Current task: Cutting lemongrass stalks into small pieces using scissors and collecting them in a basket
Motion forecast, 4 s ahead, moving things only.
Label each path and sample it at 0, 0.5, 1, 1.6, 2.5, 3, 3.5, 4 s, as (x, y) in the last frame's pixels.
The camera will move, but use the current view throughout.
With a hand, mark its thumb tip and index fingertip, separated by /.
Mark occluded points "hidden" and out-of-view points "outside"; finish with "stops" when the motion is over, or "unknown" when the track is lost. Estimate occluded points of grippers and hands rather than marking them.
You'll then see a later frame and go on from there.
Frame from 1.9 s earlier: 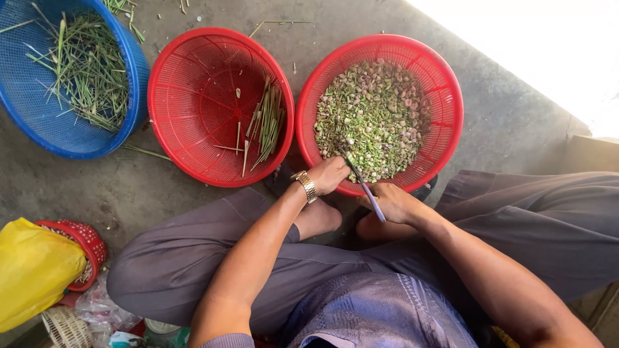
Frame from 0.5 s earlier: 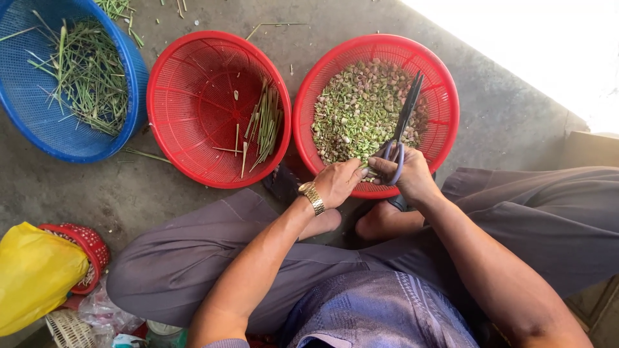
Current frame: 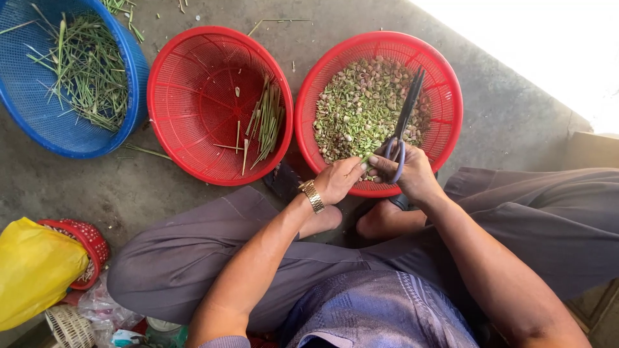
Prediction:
scissors with purple handles: (399, 135) (368, 165) (368, 179) (364, 174) (364, 181) (383, 147) (394, 137) (384, 145)
short bunch of green lemongrass stalks: (364, 161) (343, 141) (341, 153) (344, 152) (347, 161) (353, 164) (361, 174) (344, 142)
left hand: (366, 165)/(359, 177) (345, 140)/(341, 154) (342, 158)/(338, 169) (347, 149)/(347, 163) (350, 159)/(347, 172) (351, 163)/(362, 153) (358, 176)/(368, 167) (343, 145)/(344, 156)
right hand: (369, 160)/(376, 158) (365, 180)/(375, 186) (361, 189)/(376, 200) (359, 183)/(369, 196) (349, 192)/(368, 201) (365, 174)/(373, 177) (369, 171)/(376, 166) (377, 154)/(374, 169)

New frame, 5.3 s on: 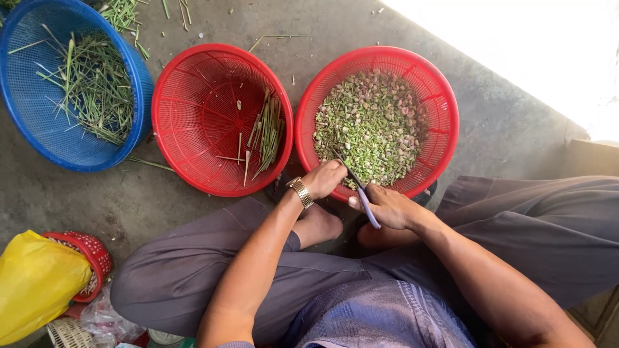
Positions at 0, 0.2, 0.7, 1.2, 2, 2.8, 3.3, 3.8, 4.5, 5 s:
scissors with purple handles: (359, 188) (359, 188) (386, 147) (392, 142) (364, 174) stops
short bunch of green lemongrass stalks: (341, 165) (342, 168) (361, 173) (358, 166) (345, 154) (345, 155) (341, 149) (345, 157) stops
left hand: (346, 170)/(345, 181) (344, 173)/(340, 182) (357, 183)/(363, 166) (357, 170)/(355, 164) (345, 155)/(347, 149) (346, 156)/(347, 152) (337, 150)/(336, 146) (345, 158)/(347, 153) (342, 153)/(339, 147) (343, 157)/(341, 151)
right hand: (348, 203)/(367, 206) (350, 204)/(369, 214) (360, 179)/(369, 175) (363, 170)/(368, 163) (358, 189)/(366, 203) (357, 188)/(364, 203) (355, 191)/(367, 209) (356, 190)/(363, 205) (358, 192)/(365, 205) (357, 198)/(373, 214)

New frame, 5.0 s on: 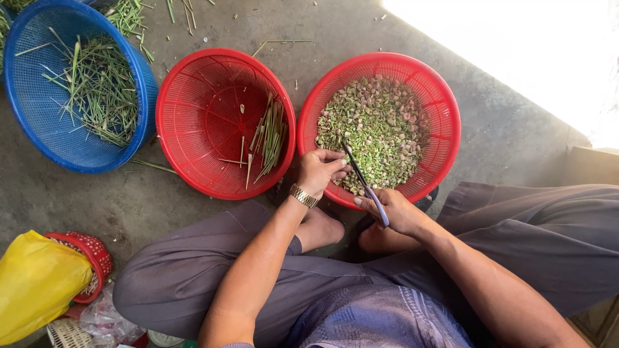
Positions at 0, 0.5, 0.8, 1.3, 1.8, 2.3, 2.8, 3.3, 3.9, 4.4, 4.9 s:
scissors with purple handles: (364, 183) (362, 182) (363, 183) (363, 180) (366, 180) (366, 184) (380, 166) (379, 162) stops
left hand: (344, 162)/(342, 157) (348, 162)/(345, 157) (345, 161)/(343, 157) (348, 162)/(346, 157) (344, 155)/(340, 152) (352, 160)/(341, 161) (230, 167)/(225, 163) (244, 161)/(242, 162) (251, 161)/(241, 158) (267, 126)/(253, 123) (272, 128)/(268, 127)
right hand: (358, 204)/(374, 219) (361, 199)/(364, 207) (359, 203)/(372, 219) (362, 197)/(368, 210) (367, 188)/(369, 211) (363, 205)/(376, 222) (365, 182)/(378, 203) stops

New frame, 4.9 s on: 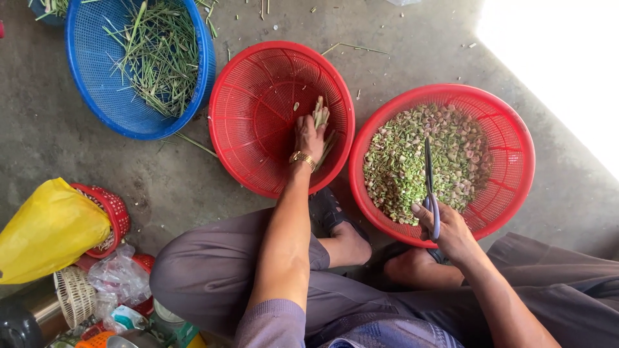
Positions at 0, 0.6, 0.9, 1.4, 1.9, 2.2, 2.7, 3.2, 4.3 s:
scissors with purple handles: (430, 189) (435, 197) (431, 207) (429, 210) (420, 208) (417, 207) stops
bunch of lemongrass stalks with pale ends: (318, 119) (293, 101) (349, 120) (399, 188) (392, 175) (393, 181) (395, 191) (387, 185) (385, 175)
left hand: (321, 124)/(316, 122) (296, 109)/(294, 101) (352, 119)/(352, 121) (399, 181)/(404, 184) (397, 167)/(400, 170) (395, 176)/(398, 177) (403, 195)/(393, 189) (395, 193)/(393, 187) (384, 171)/(390, 173)
right hand: (410, 206)/(420, 228) (412, 214)/(423, 235) (415, 229)/(426, 242) (422, 229)/(426, 241) (424, 222)/(417, 241) (409, 229)/(419, 248) (408, 231)/(416, 236) (407, 235)/(414, 241) (412, 218)/(410, 240)

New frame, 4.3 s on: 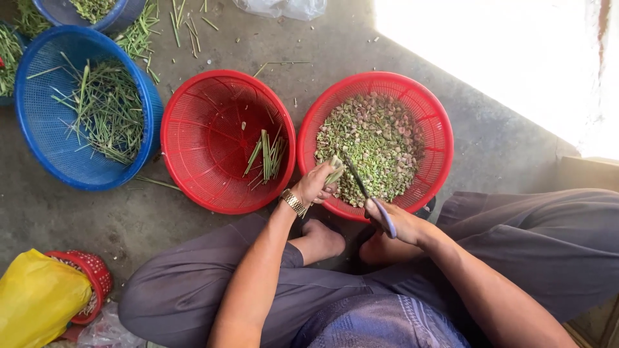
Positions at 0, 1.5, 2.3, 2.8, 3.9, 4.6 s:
scissors with purple handles: (367, 194) (364, 200) (382, 159) (385, 157) (362, 198) (360, 195)
bunch of lemongrass stalks with pale ends: (333, 170) (344, 186) (358, 189) (360, 194) (340, 180) (336, 179)
left hand: (334, 167)/(341, 168) (350, 183)/(349, 193) (355, 184)/(368, 173) (357, 200)/(353, 206) (345, 180)/(342, 192) (343, 174)/(341, 183)
right hand: (365, 203)/(372, 223) (355, 215)/(366, 224) (358, 194)/(366, 185) (366, 190)/(370, 184) (359, 220)/(374, 226) (353, 209)/(365, 212)

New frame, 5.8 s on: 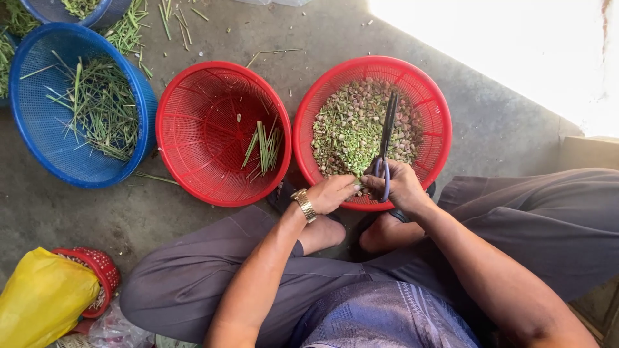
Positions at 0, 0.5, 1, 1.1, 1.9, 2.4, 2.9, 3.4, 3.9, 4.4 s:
scissors with purple handles: (384, 152) (362, 180) (361, 187) (361, 186) (359, 184) (359, 191) (383, 152) (390, 148) (357, 180) (358, 181)
bunch of lemongrass stalks with pale ends: (357, 184) (331, 152) (336, 169) (338, 165) (336, 161) (341, 171) (358, 178) (361, 177) (333, 152) (337, 164)
left hand: (356, 187)/(352, 196) (332, 155)/(331, 165) (339, 172)/(334, 183) (337, 169)/(336, 181) (338, 163)/(340, 175) (346, 173)/(341, 184) (351, 182)/(360, 171) (360, 179)/(359, 175) (335, 151)/(332, 150) (338, 164)/(336, 160)
right hand: (362, 181)/(369, 177) (355, 190)/(367, 198) (358, 203)/(374, 211) (356, 203)/(374, 213) (356, 201)/(370, 213) (352, 207)/(368, 213) (357, 179)/(364, 177) (363, 174)/(368, 172) (352, 190)/(361, 199) (355, 199)/(367, 210)

